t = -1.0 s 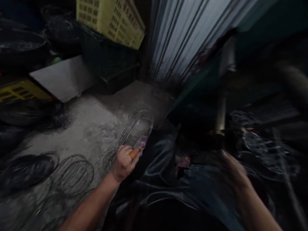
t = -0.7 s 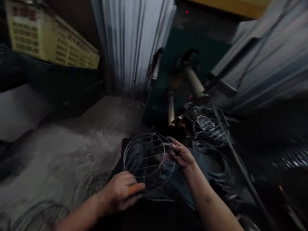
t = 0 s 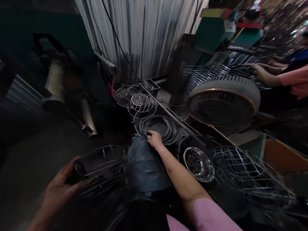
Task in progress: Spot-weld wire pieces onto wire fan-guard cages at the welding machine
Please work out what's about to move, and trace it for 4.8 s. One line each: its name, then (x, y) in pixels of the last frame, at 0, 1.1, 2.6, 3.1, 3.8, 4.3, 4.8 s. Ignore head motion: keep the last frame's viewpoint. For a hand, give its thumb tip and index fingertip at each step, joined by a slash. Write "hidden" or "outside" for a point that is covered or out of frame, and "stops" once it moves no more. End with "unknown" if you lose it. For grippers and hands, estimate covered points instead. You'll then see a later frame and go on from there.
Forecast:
round wire cage: (101, 169) (106, 174) (104, 174) (104, 174) (112, 172) (101, 162) (109, 148)
large wire ring: (158, 130) (157, 127) (189, 162) (201, 177) hidden hidden hidden
left hand: (86, 175)/(76, 157) (109, 164)/(99, 151) (164, 162)/(160, 152) (164, 156)/(165, 154) (91, 199)/(76, 184) (70, 189)/(58, 170) (82, 164)/(83, 152)
right hand: (147, 136)/(142, 134) (163, 134)/(161, 133) unknown

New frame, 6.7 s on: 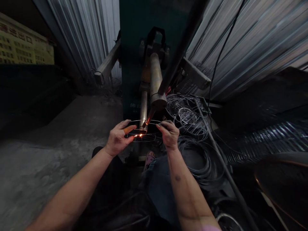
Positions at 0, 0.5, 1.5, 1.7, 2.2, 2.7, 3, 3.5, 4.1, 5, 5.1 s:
left hand: (133, 134)/(135, 125) (150, 149)/(143, 138) (144, 134)/(139, 130) (144, 134)/(139, 130) (145, 136)/(142, 136) (138, 133)/(138, 133) (138, 132)/(137, 133) (136, 126)/(139, 130) (144, 148)/(137, 132) (149, 147)/(142, 132) (148, 145)/(140, 130)
right hand: (157, 125)/(158, 126) (165, 131)/(166, 128) (155, 130)/(153, 134) (154, 128)/(152, 131) (165, 146)/(165, 145) (158, 143)/(156, 141) (154, 139)/(152, 140) (150, 130)/(150, 130) (166, 154)/(165, 149) (163, 147)/(160, 148) (159, 142)/(157, 143)

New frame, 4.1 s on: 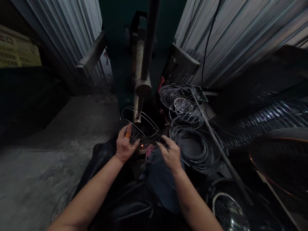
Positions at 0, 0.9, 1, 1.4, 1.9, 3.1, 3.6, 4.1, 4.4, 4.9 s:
left hand: (139, 139)/(131, 126) (143, 138)/(136, 125) (142, 137)/(134, 123) (140, 131)/(130, 118) (141, 134)/(132, 120) (137, 129)/(131, 119) (136, 126)/(132, 121) (131, 128)/(129, 126) (130, 126)/(129, 125) (131, 124)/(132, 124)
right hand: (160, 144)/(159, 139) (155, 136)/(153, 137) (152, 132)/(149, 133) (144, 122)/(143, 122) (155, 134)/(154, 131) (150, 131)/(147, 131) (144, 124)/(145, 124) (152, 136)/(150, 132) (149, 130)/(147, 130) (144, 122)/(143, 121)

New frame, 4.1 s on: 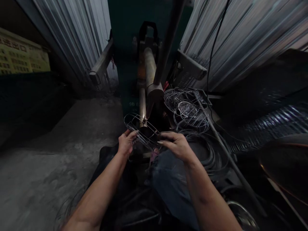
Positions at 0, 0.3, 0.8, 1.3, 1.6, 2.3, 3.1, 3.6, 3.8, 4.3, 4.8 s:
round wire cage: (143, 132) (143, 130) (144, 129) (146, 129) (143, 134) (135, 136) (140, 131) (143, 128) (144, 128) (145, 129) (144, 132)
left hand: (137, 132)/(134, 129) (136, 130)/(134, 129) (137, 128)/(137, 128) (141, 132)/(141, 132) (136, 135)/(139, 138) (129, 138)/(131, 139) (133, 132)/(137, 135) (136, 128)/(140, 132) (136, 128)/(141, 135) (147, 141)/(143, 128) (145, 144)/(137, 128)
right hand: (159, 140)/(157, 137) (156, 135)/(154, 134) (150, 126)/(149, 126) (165, 142)/(165, 139) (161, 145)/(159, 144) (157, 156)/(157, 156) (154, 138)/(151, 139) (152, 128)/(151, 130) (152, 128)/(150, 129) (161, 141)/(160, 139) (154, 137)/(152, 138)

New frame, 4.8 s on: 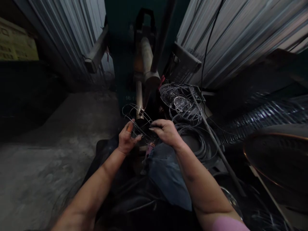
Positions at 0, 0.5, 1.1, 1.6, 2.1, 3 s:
round wire cage: (141, 123) (139, 119) (143, 119) (138, 120) (140, 121) (143, 139)
left hand: (142, 134)/(134, 119) (140, 128)/(132, 113) (142, 127)/(133, 114) (139, 124)/(131, 115) (138, 123)/(133, 118) (146, 148)/(137, 136)
right hand: (150, 127)/(149, 128) (145, 116)/(143, 116) (146, 118)/(145, 118) (153, 122)/(152, 120) (148, 114)/(148, 113) (146, 174)/(142, 158)

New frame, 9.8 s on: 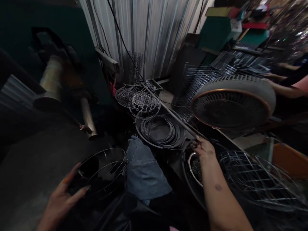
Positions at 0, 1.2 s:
left hand: (87, 180)/(79, 164) (148, 139)/(142, 133)

